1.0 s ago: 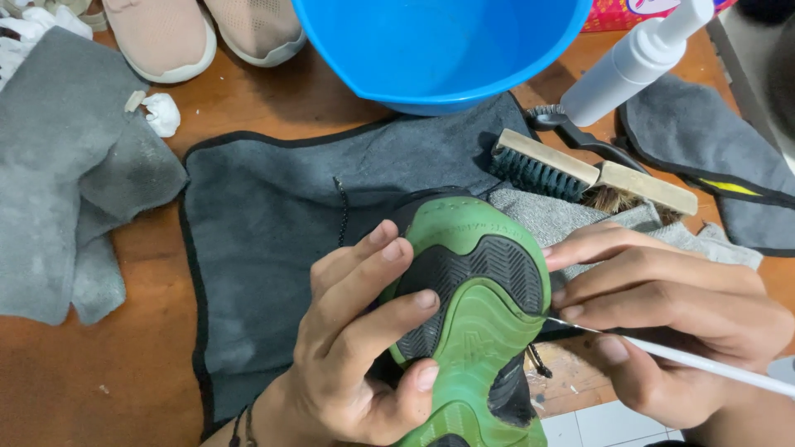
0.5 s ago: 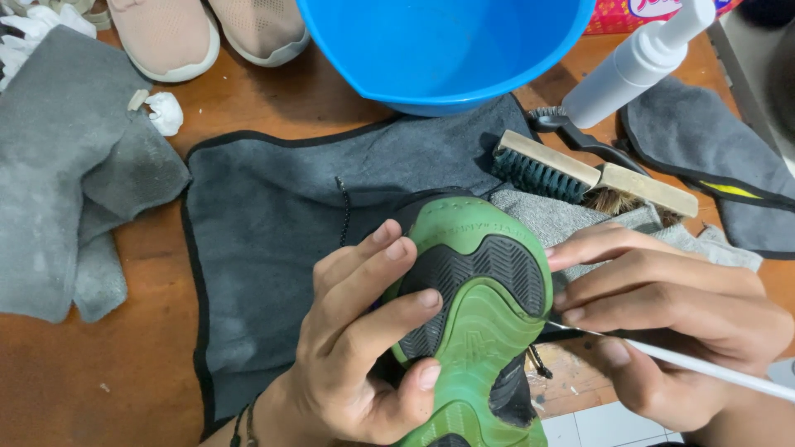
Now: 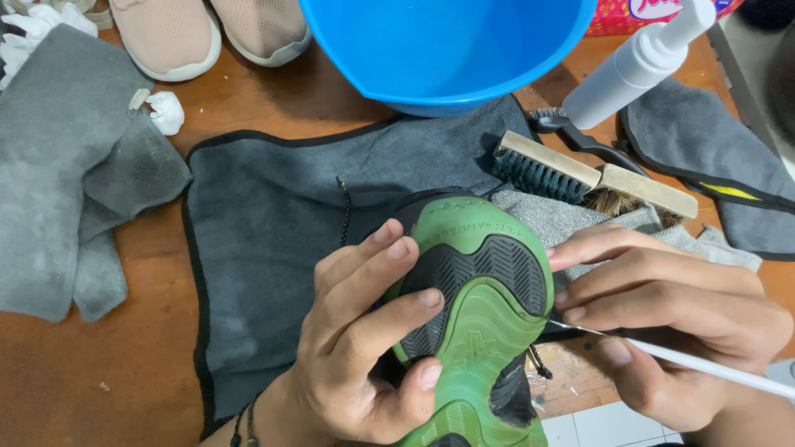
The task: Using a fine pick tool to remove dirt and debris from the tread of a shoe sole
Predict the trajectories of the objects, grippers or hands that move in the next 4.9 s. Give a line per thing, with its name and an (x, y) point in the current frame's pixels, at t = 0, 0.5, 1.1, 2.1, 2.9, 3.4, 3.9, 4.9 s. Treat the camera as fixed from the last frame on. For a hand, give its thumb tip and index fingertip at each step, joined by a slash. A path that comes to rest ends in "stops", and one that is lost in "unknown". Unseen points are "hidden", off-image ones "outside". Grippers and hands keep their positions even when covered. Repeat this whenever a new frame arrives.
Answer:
right hand: (601, 330)/(579, 321) (601, 328)/(576, 322) (597, 340)/(567, 328) (598, 333)/(574, 316) (585, 330)/(574, 313) (586, 327)/(580, 317) (593, 324)/(581, 311) (591, 322)/(580, 312)

